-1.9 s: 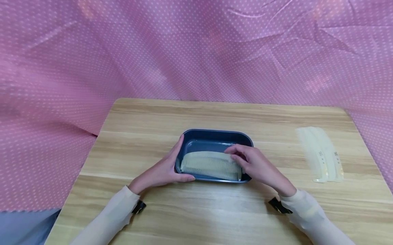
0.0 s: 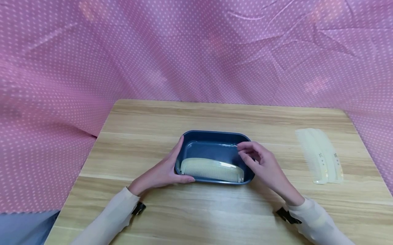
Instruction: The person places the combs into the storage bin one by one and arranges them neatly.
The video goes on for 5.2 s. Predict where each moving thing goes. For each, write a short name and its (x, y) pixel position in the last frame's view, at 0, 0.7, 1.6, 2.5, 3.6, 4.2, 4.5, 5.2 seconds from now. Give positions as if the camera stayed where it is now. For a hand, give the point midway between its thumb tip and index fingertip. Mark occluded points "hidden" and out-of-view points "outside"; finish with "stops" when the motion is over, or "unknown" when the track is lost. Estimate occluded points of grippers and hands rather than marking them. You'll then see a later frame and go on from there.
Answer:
cream plastic comb: (313, 155) (313, 155) (313, 155) (313, 155) (313, 155) (306, 149) (304, 148) (294, 146)
right hand: (236, 150) (254, 148) (277, 148) (292, 150) (306, 157) (311, 156) (311, 155) (303, 152)

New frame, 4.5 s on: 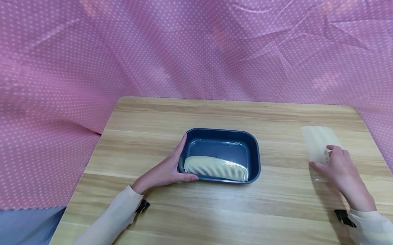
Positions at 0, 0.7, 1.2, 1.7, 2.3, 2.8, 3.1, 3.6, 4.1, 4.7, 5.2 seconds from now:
cream plastic comb: (317, 152) (306, 151) (299, 150) (291, 148) (282, 140) (274, 143) (267, 145) (257, 147) (244, 149) (232, 155) (224, 160)
right hand: (319, 154) (311, 151) (304, 152) (297, 151) (294, 148) (287, 149) (279, 150) (270, 148) (258, 147) (246, 152) (237, 155)

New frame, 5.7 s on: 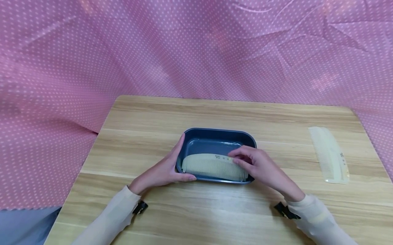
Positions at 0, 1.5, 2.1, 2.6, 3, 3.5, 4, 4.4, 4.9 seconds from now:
right hand: (227, 159) (227, 162) (231, 159) (241, 154) (249, 150) (270, 147) (287, 146) (301, 145) (316, 149)

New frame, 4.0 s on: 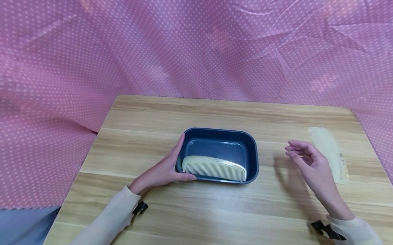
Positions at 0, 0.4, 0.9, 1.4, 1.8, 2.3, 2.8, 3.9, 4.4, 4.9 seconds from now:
cream plastic comb: (326, 151) (326, 151) (326, 151) (326, 151) (326, 151) (326, 151) (327, 153) (314, 152) (314, 152) (312, 150)
right hand: (286, 148) (299, 146) (315, 150) (321, 154) (326, 155) (331, 157) (328, 162) (320, 160) (320, 158) (318, 156)

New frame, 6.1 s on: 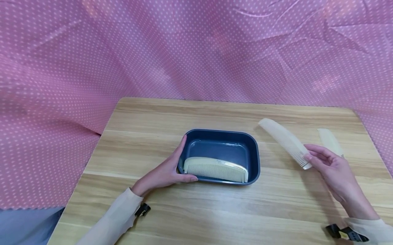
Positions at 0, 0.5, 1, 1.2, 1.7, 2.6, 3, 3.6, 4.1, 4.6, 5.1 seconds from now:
cream plastic comb: (287, 142) (276, 142) (261, 146) (256, 148) (245, 149) (226, 159) (222, 163) (217, 168) stops
right hand: (301, 152) (292, 152) (280, 154) (275, 154) (265, 154) (248, 158) (242, 160) (234, 162) (232, 165) (233, 163) (238, 157)

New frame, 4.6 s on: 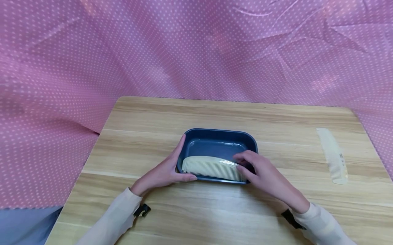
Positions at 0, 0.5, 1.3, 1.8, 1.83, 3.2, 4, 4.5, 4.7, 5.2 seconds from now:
right hand: (232, 163) (237, 156) (254, 148) (272, 145) (273, 145) (311, 147) (326, 153) (329, 160) (330, 162) (331, 163)

